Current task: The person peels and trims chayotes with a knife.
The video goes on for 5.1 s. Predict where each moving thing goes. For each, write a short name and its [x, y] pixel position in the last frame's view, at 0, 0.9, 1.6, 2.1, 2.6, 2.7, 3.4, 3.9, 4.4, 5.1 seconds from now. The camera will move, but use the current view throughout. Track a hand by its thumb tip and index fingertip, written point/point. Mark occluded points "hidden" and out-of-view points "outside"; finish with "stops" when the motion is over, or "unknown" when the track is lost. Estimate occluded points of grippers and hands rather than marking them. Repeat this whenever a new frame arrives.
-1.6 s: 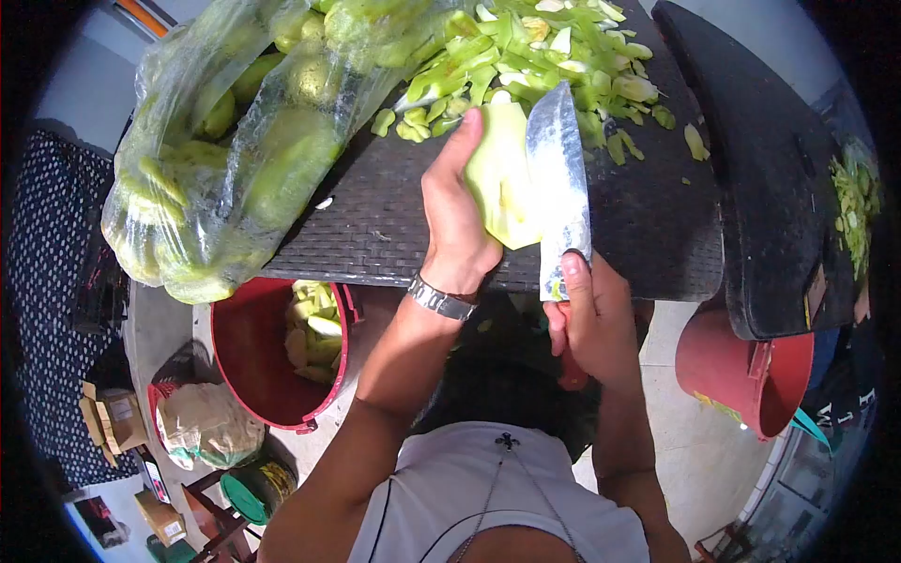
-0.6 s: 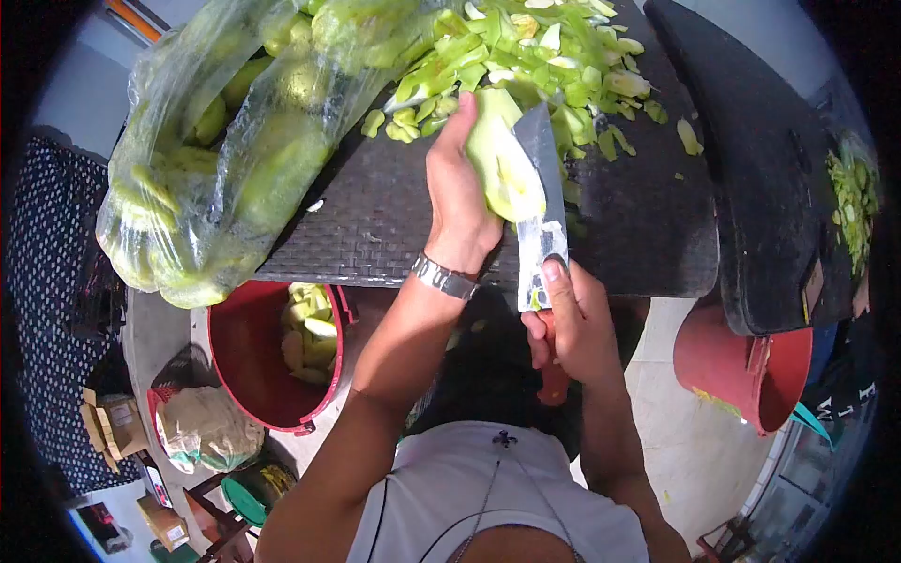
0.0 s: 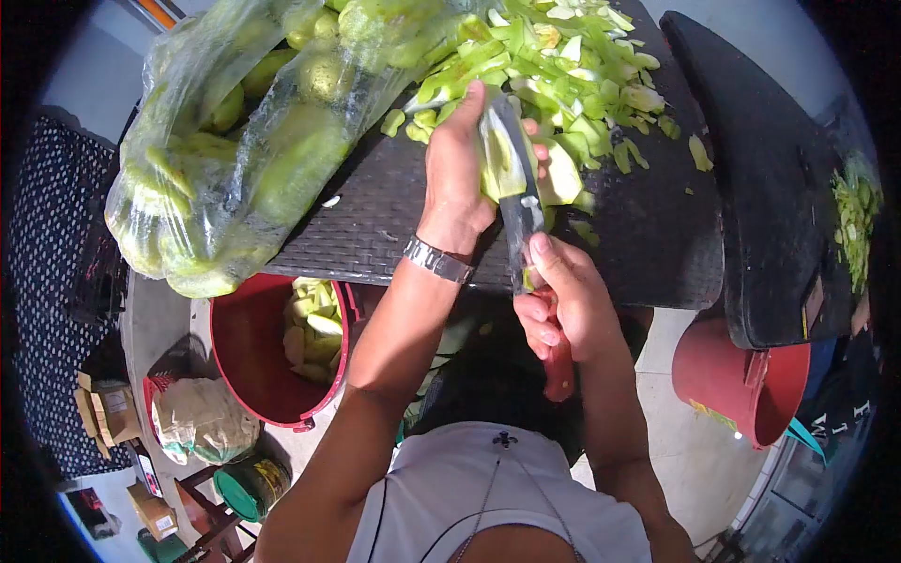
large knife with red handle: [524, 225] [671, 187] [535, 130] [578, 121] [654, 187] [631, 213] [601, 223] [600, 217] [599, 226] [589, 212]
peeled chayote half: [500, 152] [322, 285] hidden hidden hidden hidden hidden hidden hidden hidden
peeled chayote half: [560, 175] [560, 175] [524, 171] [535, 158] [549, 127] [552, 125] [541, 148] [552, 173] [563, 177] [558, 194]
left hand: [468, 85]/[515, 106] [345, 308]/[340, 272] [509, 198]/[480, 200] [551, 174]/[511, 145] [547, 121]/[561, 104] [508, 89]/[563, 87] [499, 101]/[540, 98] [512, 121]/[550, 120] [535, 128]/[561, 127] [521, 151]/[564, 149]
right hand: [542, 226]/[527, 268] [665, 211]/[659, 217] [527, 179]/[565, 165] [554, 154]/[566, 159] [653, 204]/[629, 211] [637, 234]/[615, 237] [605, 257]/[595, 275] [603, 237]/[586, 253] [597, 248]/[577, 257] [591, 229]/[571, 233]

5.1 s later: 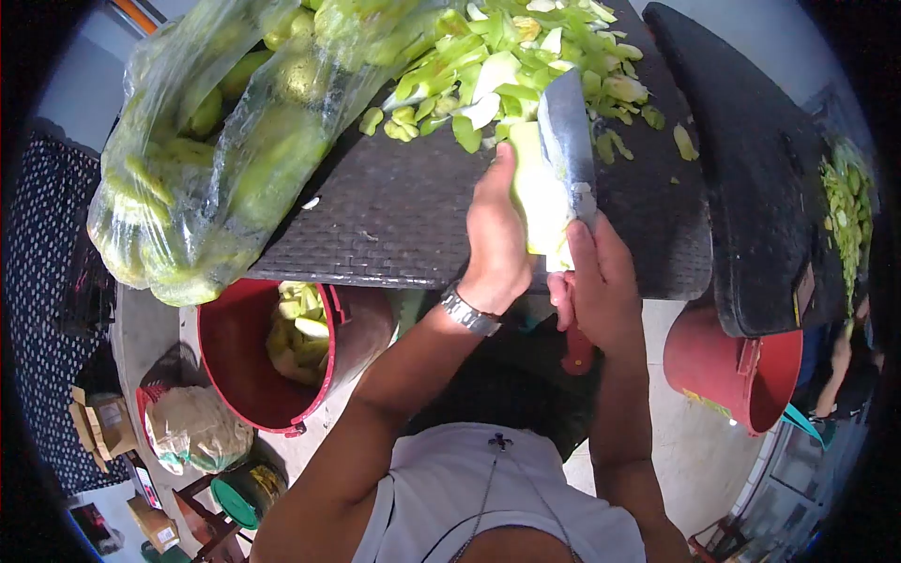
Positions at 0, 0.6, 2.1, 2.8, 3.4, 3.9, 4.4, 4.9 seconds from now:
large knife with red handle: [572, 204] [568, 198] [470, 217] [482, 197] [484, 189] [482, 153] [544, 90] [504, 180]
peeled chayote half: [538, 187] [545, 188] [495, 168] [508, 181] [516, 182] [505, 168] [450, 130] [423, 145]
left hand: [500, 145]/[544, 141] [497, 127]/[553, 140] [404, 122]/[501, 122] [429, 149]/[504, 142] [408, 161]/[506, 144] [440, 131]/[488, 121] [404, 89]/[461, 86] [364, 100]/[425, 92]
right hand: [574, 221]/[554, 226] [540, 239]/[553, 218] [500, 278]/[537, 256] [504, 253]/[537, 219] [512, 246]/[538, 211] [512, 219]/[534, 170] [551, 95]/[553, 106] [519, 209]/[512, 231]

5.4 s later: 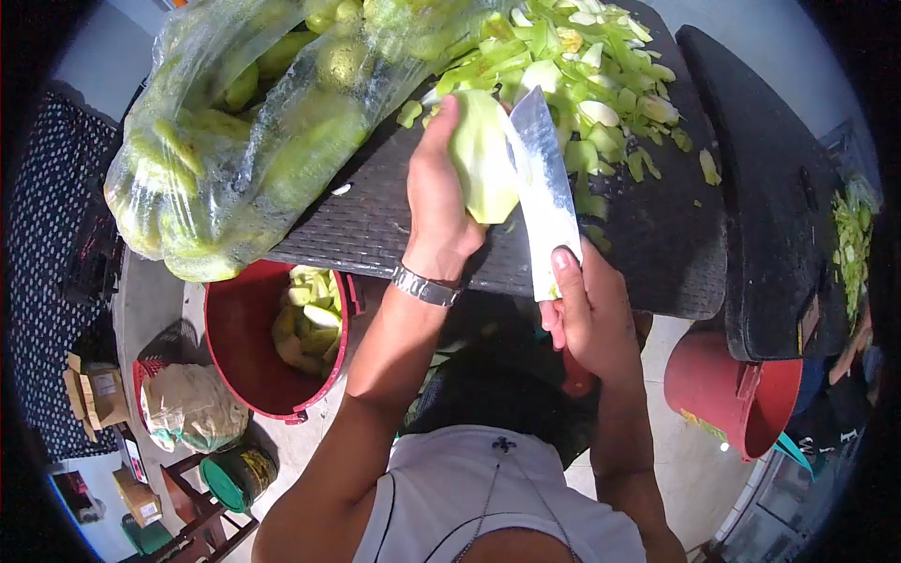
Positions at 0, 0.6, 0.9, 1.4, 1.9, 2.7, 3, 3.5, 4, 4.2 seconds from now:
large knife with red handle: [550, 218] [550, 238] [568, 226] [556, 245] [579, 223] [546, 189] [508, 210] [512, 205] [495, 184] [488, 167]
peeled chayote half: [483, 156] [507, 169] [510, 167] [515, 168] [552, 196] [510, 178] [515, 181] [523, 185] [526, 178] [521, 167]
left hand: [447, 100]/[495, 103] [482, 111]/[542, 123] [474, 109]/[521, 113] [484, 110]/[534, 119] [529, 141]/[575, 154] [435, 126]/[525, 127] [428, 145]/[525, 128] [438, 148]/[533, 134] [434, 151]/[515, 134] [430, 134]/[502, 121]
right hand: [561, 253]/[547, 261] [561, 259]/[540, 278] [578, 253]/[552, 269] [563, 267]/[539, 281] [585, 240]/[553, 259] [553, 265]/[566, 266] [525, 281]/[546, 264] [522, 274]/[542, 229] [516, 238]/[542, 244] [512, 222]/[544, 239]

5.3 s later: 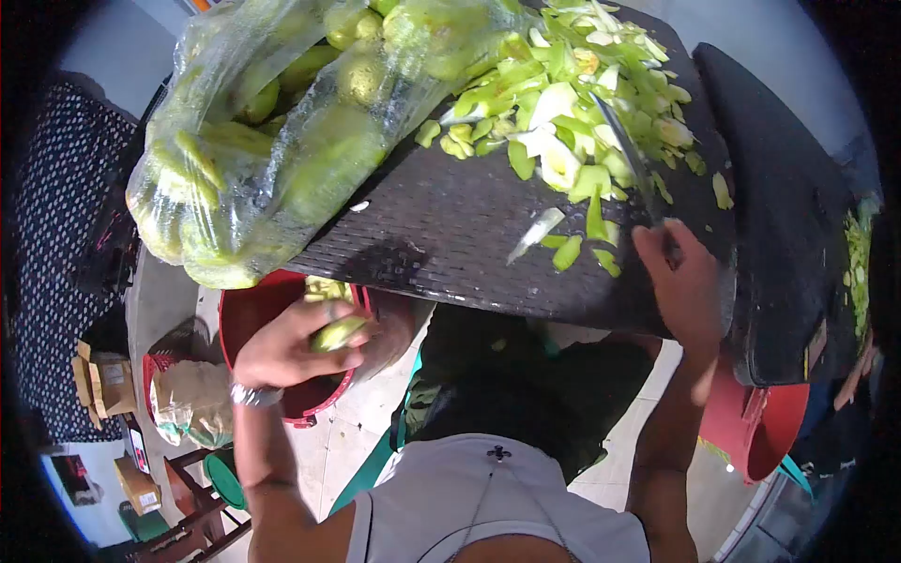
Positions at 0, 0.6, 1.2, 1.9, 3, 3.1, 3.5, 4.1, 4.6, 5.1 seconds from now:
large knife with red handle: [636, 176] [617, 218] [619, 218] [620, 220] [589, 257] [606, 208] [603, 65] [565, 263] [561, 140] [622, 104]
whole green chayote: hidden hidden hidden hidden [411, 156] [397, 180] [380, 224] [370, 254] [343, 267] [349, 275]
pile of chayote peels: [574, 101] [574, 101] [574, 101] [574, 101] [574, 101] [586, 99] [562, 83] [556, 92] [550, 80] [569, 83]
left hand: [363, 365]/[369, 326] [340, 79]/[327, 81] [461, 2]/[462, 20] [433, 10]/[443, 30] [394, 188]/[454, 114] [382, 215]/[444, 135] [360, 263]/[422, 179] [319, 267]/[401, 215] [301, 285]/[370, 227] [302, 286]/[374, 235]
right hand: [640, 230]/[652, 244] [620, 264]/[650, 261] [622, 260]/[651, 261] [624, 261]/[653, 264] [632, 290]/[647, 273] [658, 227]/[669, 207] [614, 78]/[636, 98] [627, 282]/[626, 271] [606, 155]/[609, 141] [662, 148]/[669, 141]

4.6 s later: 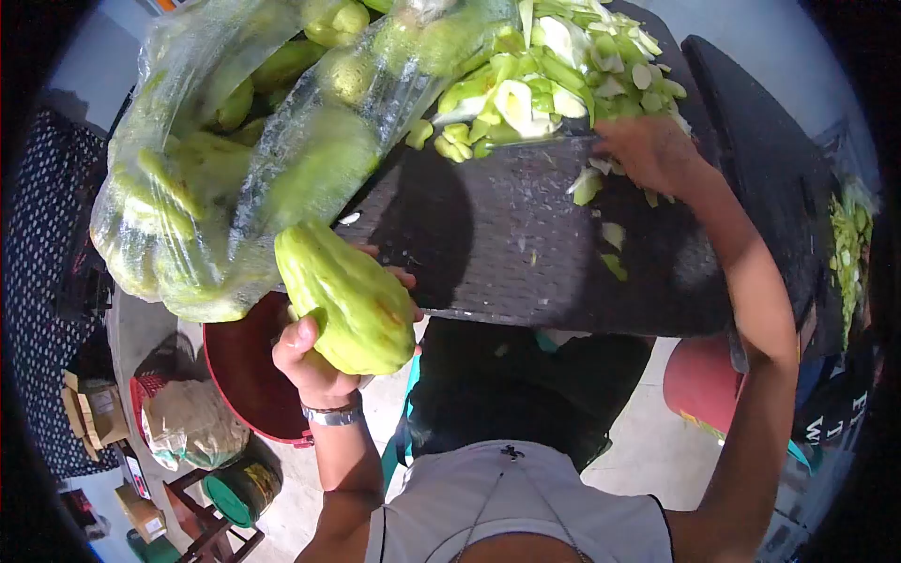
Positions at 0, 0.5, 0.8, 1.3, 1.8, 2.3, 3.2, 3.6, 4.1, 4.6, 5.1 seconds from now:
large knife with red handle: [560, 138] [632, 105] [646, 285] [636, 95] [651, 127] [655, 134] [577, 194] [607, 106] [632, 100] [564, 236] [572, 182]
whole green chayote: [346, 298] [353, 305] [383, 284] [387, 305] [437, 284] [581, 241] [605, 276] [573, 223] [527, 195] [582, 206] [552, 219]
pile of chayote peels: [556, 77] [587, 84] stops
left hand: [303, 328]/[370, 248] [303, 326]/[375, 256] [332, 302]/[405, 241] [334, 318]/[401, 253] [382, 293]/[458, 222] [600, 297]/[601, 215] [586, 302]/[610, 245] [585, 284]/[564, 190] [504, 209]/[525, 153] [591, 277]/[575, 188] [581, 263]/[558, 199]
right hand: [608, 153]/[610, 139] [674, 153]/[678, 144] [680, 296]/[689, 284] [654, 119]/[657, 132] [686, 168]/[701, 154] [654, 198]/[672, 206] [625, 262]/[631, 207] [634, 121]/[652, 140] [668, 144]/[656, 173] [601, 300]/[644, 268] [602, 215]/[637, 208]

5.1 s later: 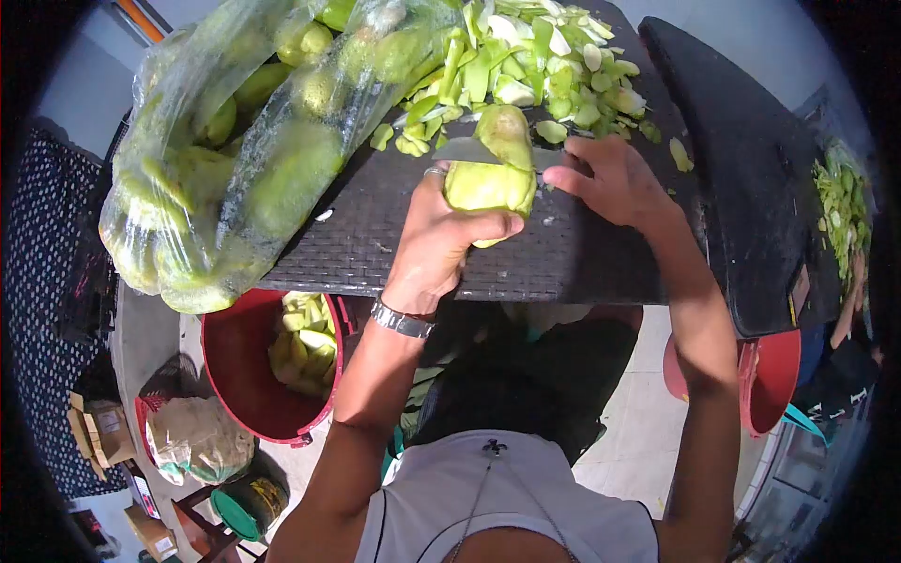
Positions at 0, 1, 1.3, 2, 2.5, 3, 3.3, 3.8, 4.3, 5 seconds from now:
large knife with red handle: [514, 158] [529, 143] [515, 73] [605, 195] [603, 166] [510, 247] [502, 252] [512, 197] [518, 153] [484, 207]
whole green chayote: [490, 189] [427, 213] [434, 215] [487, 204] [515, 232] [526, 208] [530, 209] [520, 194] [493, 192] [514, 165]
chayote end piece with brown spot: [505, 134] [517, 173] [521, 116] [534, 118] stops
left hand: [519, 224]/[497, 172] [378, 179]/[438, 160] [374, 190]/[432, 176] [420, 169]/[485, 159] [468, 201]/[536, 197] [518, 203]/[508, 161] [530, 203]/[518, 159] [541, 235]/[517, 169] [519, 220]/[500, 166] [527, 233]/[506, 175]
right hand: [543, 182]/[584, 176] [535, 195]/[585, 177] [518, 113]/[560, 120] [605, 201]/[602, 226] [562, 214]/[554, 233] [540, 289]/[595, 257] [534, 290]/[586, 250] [553, 247]/[590, 227] [560, 185]/[542, 167] [535, 235]/[582, 200]

